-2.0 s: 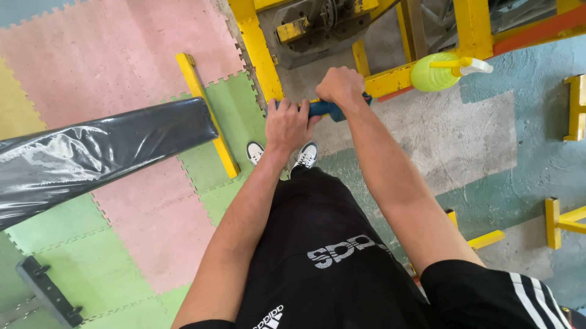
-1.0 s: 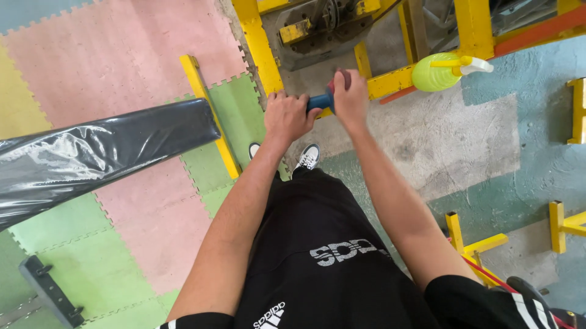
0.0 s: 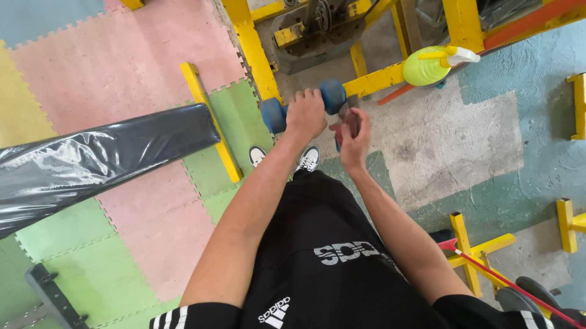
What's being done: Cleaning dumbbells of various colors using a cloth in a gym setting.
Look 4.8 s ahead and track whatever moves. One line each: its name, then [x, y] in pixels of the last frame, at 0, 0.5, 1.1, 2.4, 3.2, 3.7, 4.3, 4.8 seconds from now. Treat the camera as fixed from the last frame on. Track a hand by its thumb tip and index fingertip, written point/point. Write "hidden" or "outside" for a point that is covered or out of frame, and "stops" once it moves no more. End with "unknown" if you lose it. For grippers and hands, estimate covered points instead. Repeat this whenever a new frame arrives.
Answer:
blue dumbbell: [303, 106] [313, 97] [304, 102] [298, 125] [302, 124] [303, 130] [323, 128] [363, 193]
red-grey cleaning cloth: [347, 124] [332, 125] [332, 111] [332, 94] [347, 82] [356, 89] stops
left hand: [318, 118]/[314, 98] [334, 92]/[329, 89] [318, 82]/[308, 94] [317, 128]/[312, 123] [316, 128]/[316, 116] [321, 128]/[315, 124] [339, 126]/[337, 127] [356, 196]/[370, 195]
right hand: [343, 123]/[352, 110] [336, 120]/[344, 107] [330, 95]/[319, 105] [329, 82]/[323, 97] [351, 79]/[346, 72] [348, 116]/[350, 80] [334, 141]/[333, 131] [344, 198]/[373, 194]

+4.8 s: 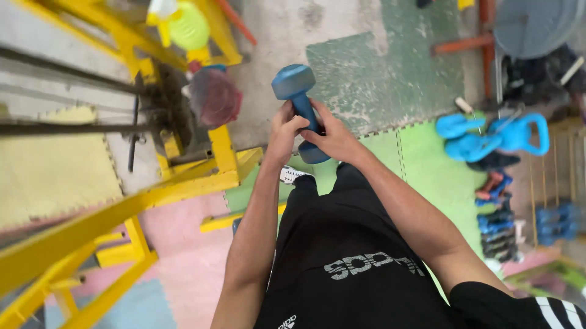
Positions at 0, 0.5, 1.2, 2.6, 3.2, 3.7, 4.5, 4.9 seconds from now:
blue dumbbell: [303, 111] [500, 151] outside outside outside outside [561, 206] [550, 203]
left hand: [303, 121]/[307, 103] [453, 147]/[461, 137] outside/[582, 231] outside outside outside [527, 205]/[523, 207] [524, 199]/[518, 203]
right hand: [304, 134]/[308, 99] [454, 159]/[471, 136] outside outside outside outside [545, 203]/[543, 205] [537, 200]/[534, 202]

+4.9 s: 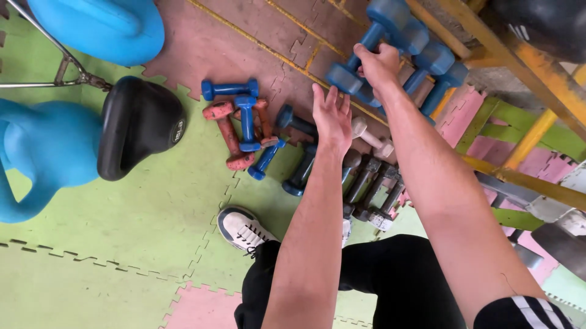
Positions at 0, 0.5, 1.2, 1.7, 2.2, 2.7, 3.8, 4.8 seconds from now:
blue dumbbell: [368, 44] [360, 41] [354, 39] [344, 37] stops
green dumbbell: outside outside outside outside outside outside [388, 1] outside
left hand: [314, 87]/[334, 87] [314, 77]/[332, 75] [316, 60]/[328, 60] [297, 78]/[308, 72] [235, 122]/[214, 60] unknown
right hand: [356, 44]/[360, 53] [350, 39]/[353, 49] [346, 39]/[349, 50] [345, 62]/[350, 53] [341, 29]/[336, 53] unknown

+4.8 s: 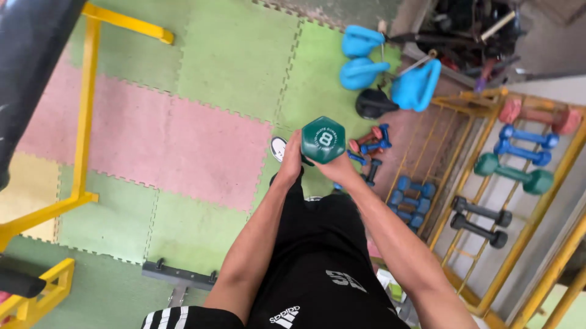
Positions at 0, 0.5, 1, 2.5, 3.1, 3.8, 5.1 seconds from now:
green dumbbell: [320, 146] [297, 48] outside outside outside outside outside
left hand: [299, 134]/[311, 133] [263, 34]/[272, 38] outside outside outside outside outside
right hand: [305, 156]/[309, 143] [270, 41]/[269, 30] outside outside outside outside outside

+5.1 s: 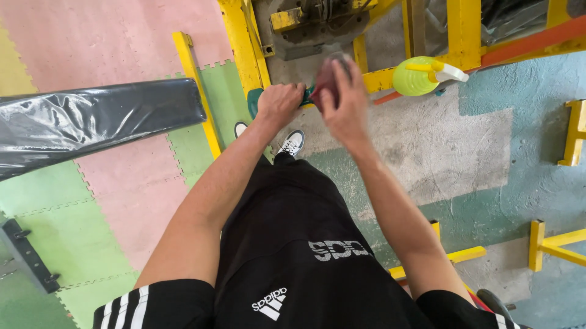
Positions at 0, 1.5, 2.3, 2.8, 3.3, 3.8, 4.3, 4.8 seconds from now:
green dumbbell: [293, 98] [290, 97] [279, 91] [268, 99] [266, 103] [282, 99] [279, 100] [273, 99]
red-grey cleaning cloth: [331, 80] [326, 90] [322, 126] [302, 115] [305, 109] [312, 84] [309, 87] [302, 96]
left hand: [299, 106]/[296, 94] [301, 107]/[294, 96] [295, 97]/[290, 82] [270, 74]/[264, 82] [269, 84]/[263, 83] [279, 90]/[290, 97] [288, 113]/[295, 121] [277, 107]/[274, 88]
right hand: [326, 90]/[336, 63] [317, 97]/[334, 87] [337, 118]/[327, 110] [291, 111]/[302, 102] [288, 112]/[289, 95] [303, 91]/[311, 73] [302, 96]/[307, 77] [284, 115]/[303, 82]

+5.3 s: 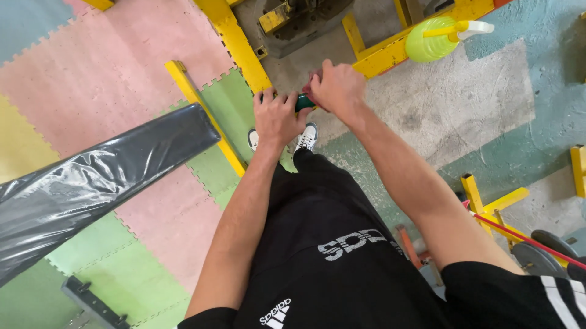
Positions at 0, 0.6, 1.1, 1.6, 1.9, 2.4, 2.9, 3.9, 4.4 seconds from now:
green dumbbell: [300, 102] [300, 102] [302, 102] [306, 100] [308, 101] [310, 99] [311, 115] [348, 325] outside
red-grey cleaning cloth: [318, 86] [332, 101] [332, 84] [351, 93] [362, 59] [365, 69] stops
left hand: [308, 110]/[296, 95] [309, 110]/[290, 102] [310, 112]/[291, 102] [310, 111]/[290, 102] [311, 112]/[292, 100] [313, 110]/[294, 104] [310, 125]/[295, 112] outside/[340, 310] outside
right hand: [313, 77]/[324, 72] [329, 98]/[349, 78] [333, 71]/[340, 84] [356, 68]/[349, 80] [355, 81]/[356, 53] [354, 103]/[367, 68] [326, 133]/[344, 124] outside/[345, 321] outside

